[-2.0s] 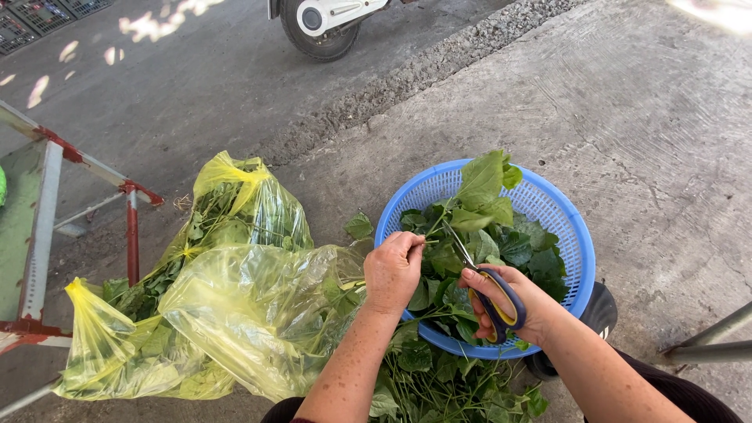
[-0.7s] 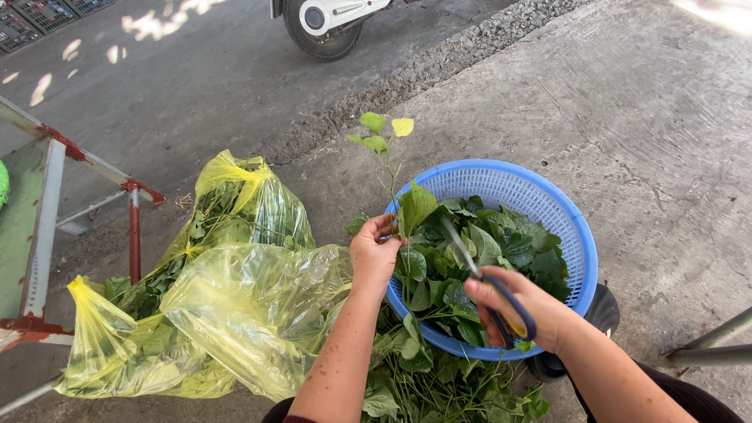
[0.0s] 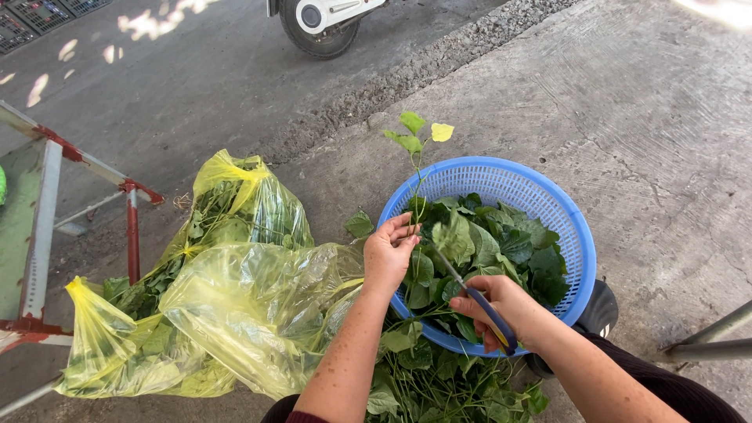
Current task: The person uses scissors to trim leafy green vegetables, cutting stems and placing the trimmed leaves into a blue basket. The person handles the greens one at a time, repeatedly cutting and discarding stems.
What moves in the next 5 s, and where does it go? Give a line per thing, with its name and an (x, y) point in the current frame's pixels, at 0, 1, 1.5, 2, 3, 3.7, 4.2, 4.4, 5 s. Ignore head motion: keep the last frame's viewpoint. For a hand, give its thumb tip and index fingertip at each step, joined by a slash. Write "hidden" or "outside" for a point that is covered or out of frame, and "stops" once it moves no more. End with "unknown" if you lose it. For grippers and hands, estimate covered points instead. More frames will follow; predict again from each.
scissors with navy and yellow handles: (470, 294) (546, 225) (533, 225) (519, 233) (482, 268) (485, 259) (483, 260) (482, 262) (494, 253)
leafy green stem: hidden hidden (398, 332) (436, 243) (437, 225) (424, 223) (420, 220) (421, 223) (407, 233)
left hand: (415, 238)/(412, 216) (437, 361)/(435, 355) (416, 343)/(411, 340) (406, 269)/(410, 269) (414, 250)/(418, 251) (403, 246)/(406, 244) (399, 242)/(399, 238) (399, 241)/(400, 238) (402, 243)/(404, 242)
right hand: (449, 304)/(457, 311) (529, 213)/(528, 222) (514, 220)/(509, 230) (509, 227)/(498, 238) (463, 268)/(469, 283) (470, 255)/(467, 270) (470, 260)/(471, 277) (469, 258)/(466, 282) (477, 248)/(484, 274)

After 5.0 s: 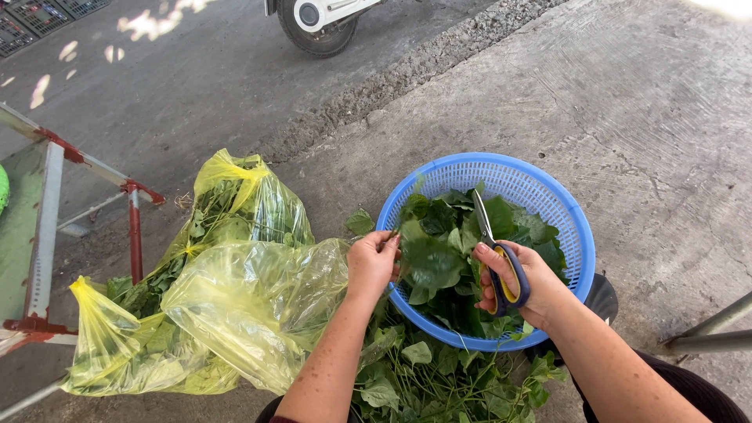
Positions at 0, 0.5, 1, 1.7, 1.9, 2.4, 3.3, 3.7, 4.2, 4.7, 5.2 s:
scissors with navy and yellow handles: (491, 248) (461, 305) (468, 294) (464, 266) (465, 262) (460, 268) (446, 247) (450, 246) (486, 232) (480, 236) (508, 228)
nearly empty yellow plastic bag: (259, 311) (259, 311) (259, 311) (264, 310) (242, 315) (245, 338) (251, 317) (236, 318) (255, 319) stops
leafy green stem: (405, 229) (379, 231) (385, 238) hidden hidden hidden hidden hidden hidden hidden hidden
bunch of leafy vines: hidden hidden hidden hidden hidden (323, 345) (360, 328) (368, 337) (412, 324) (416, 322) hidden
left hand: (400, 239)/(402, 238) (374, 233)/(374, 230) (384, 237)/(385, 235) (363, 349)/(352, 341) (270, 316)/(238, 327) (335, 405)/(331, 407) (375, 319)/(367, 312) (368, 333)/(363, 325) (385, 338)/(384, 329) (415, 305)/(414, 301) (445, 284)/(439, 289)
right hand: (475, 243)/(481, 269) (446, 323)/(455, 323) (450, 309)/(461, 312) (443, 289)/(456, 272) (444, 282)/(456, 267) (440, 287)/(451, 271) (437, 257)/(431, 256) (439, 257)/(433, 253) (467, 237)/(471, 240) (461, 240)/(466, 242) (487, 231)/(490, 234)

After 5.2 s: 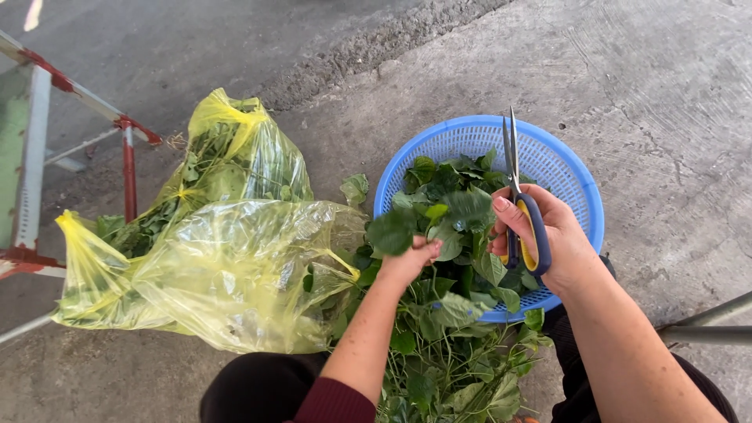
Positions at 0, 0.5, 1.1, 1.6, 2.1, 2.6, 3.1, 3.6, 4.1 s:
scissors with navy and yellow handles: (517, 196) (487, 250) (480, 249) (478, 244) (485, 247) (460, 246) (508, 204) (502, 203) (483, 212)
leafy green stem: (425, 229) (417, 203) (419, 191) (416, 189) (413, 191) (435, 208) (449, 285) hidden hidden
left hand: (442, 250)/(435, 255) (423, 220)/(425, 214) (429, 207)/(426, 204) (429, 206)/(427, 203) (424, 209)/(423, 204) (442, 227)/(448, 225) (439, 209)/(437, 213) (414, 289)/(405, 298) (418, 293)/(411, 294)
right hand: (494, 198)/(496, 202) (468, 261)/(475, 260) (458, 266)/(471, 259) (455, 259)/(464, 258) (463, 259)/(471, 259) (461, 221)/(446, 259) (499, 200)/(479, 213) (489, 199)/(480, 207) (468, 210)/(463, 218)

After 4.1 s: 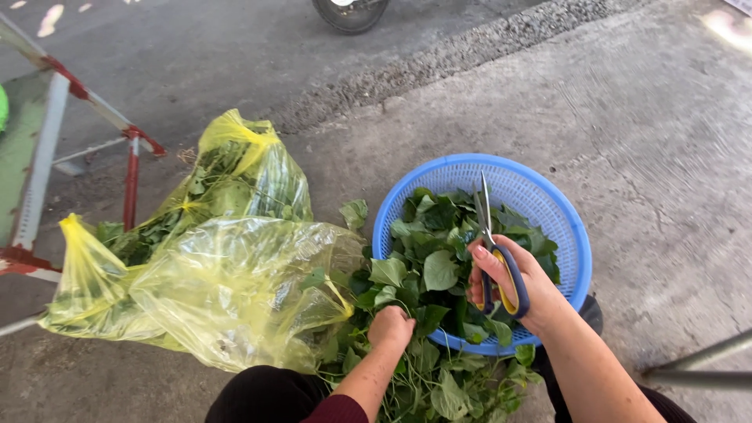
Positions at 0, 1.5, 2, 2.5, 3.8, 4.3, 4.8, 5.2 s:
scissors with navy and yellow handles: (489, 244) (467, 297) (469, 295) (469, 290) (455, 291) (479, 271) (480, 267) (484, 267)
leafy green stem: (389, 288) (405, 246) (407, 248) (409, 254) (401, 257) (426, 355) hidden hidden
leafy green stem: hidden hidden hidden hidden hidden (379, 284) (388, 289) (399, 242)
left hand: (414, 320)/(407, 322) (410, 251)/(400, 247) (418, 257)/(405, 251) (414, 263)/(407, 254) (414, 256)/(404, 247) (423, 327)/(429, 315) (431, 326)/(414, 309) (407, 294)/(404, 282)
right hand: (475, 242)/(469, 249) (450, 311)/(457, 316) (451, 308)/(455, 314) (452, 301)/(456, 306) (442, 294)/(445, 305) (457, 277)/(464, 283) (460, 276)/(467, 278) (462, 274)/(468, 277)

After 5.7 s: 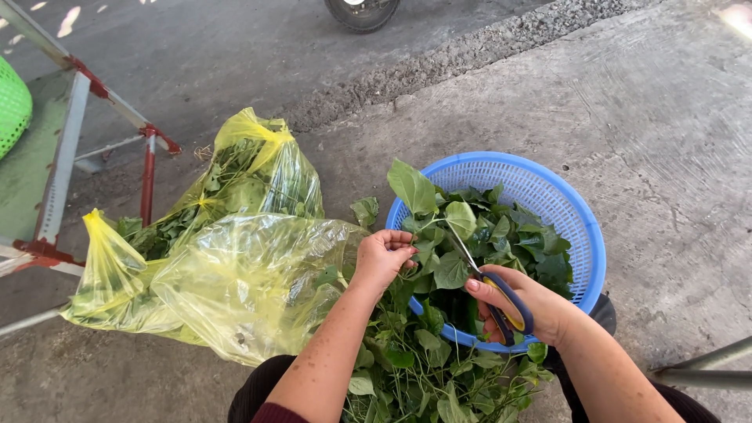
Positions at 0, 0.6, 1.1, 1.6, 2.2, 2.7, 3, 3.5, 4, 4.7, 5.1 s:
scissors with navy and yellow handles: (481, 276) (490, 269) (477, 283) (463, 292) (487, 269) (501, 254) (497, 254) (501, 253) (489, 249) (465, 234) (473, 249)
leafy green stem: (423, 223) (424, 229) (440, 242) (415, 249) (405, 258) (447, 399) hidden hidden hidden hidden hidden
small dark green leafy sprig: hidden hidden hidden hidden hidden (433, 318) (430, 317) (480, 325) stops
leafy green stem: hidden hidden hidden hidden hidden hidden hidden hidden (381, 293) (366, 262) (342, 236)
left hand: (412, 253)/(411, 241) (420, 256)/(417, 246) (430, 268)/(434, 260) (413, 243)/(411, 236) (406, 243)/(402, 233) (448, 374)/(446, 366) (434, 341)/(421, 329) (441, 329)/(437, 320) (370, 304)/(366, 309) (339, 253)/(346, 256) (310, 230)/(314, 231)
right hand: (468, 280)/(470, 287) (470, 271)/(476, 287) (458, 291)/(461, 297) (454, 297)/(459, 283) (470, 271)/(475, 278) (482, 255)/(484, 262) (479, 256)/(481, 263) (483, 253)/(483, 261) (469, 252)/(472, 258) (456, 241)/(448, 244) (461, 254)/(460, 262)

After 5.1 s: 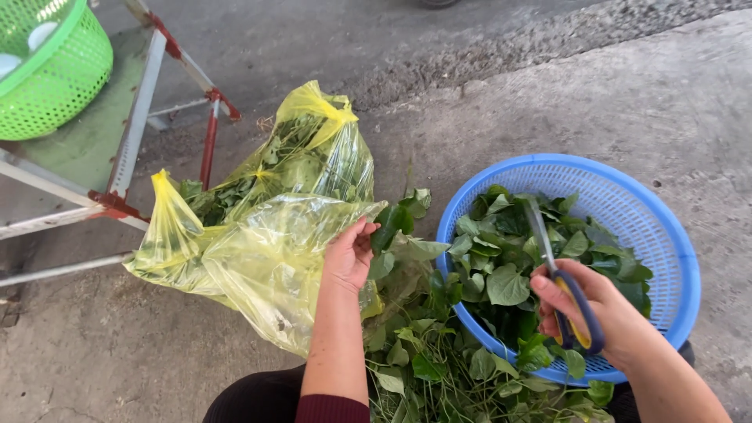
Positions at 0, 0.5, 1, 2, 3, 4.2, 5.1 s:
scissors with navy and yellow handles: (552, 274) (595, 267) (525, 284) (567, 282) (577, 302) (562, 266) (639, 325)
leafy green stem: (397, 231) (537, 285) (489, 312) (502, 227) (480, 234) hidden hidden
left hand: (365, 221)/(369, 222) (508, 240)/(511, 252) (504, 307)/(469, 324) (477, 265)/(477, 254) (473, 242)/(478, 249) (454, 305)/(448, 307) (441, 204)/(437, 196)
right hand: (537, 277)/(533, 285) (578, 271)/(565, 263) (506, 306)/(504, 275) (554, 284)/(539, 286) (598, 290)/(545, 297) (549, 261)/(539, 268) (647, 313)/(635, 302)

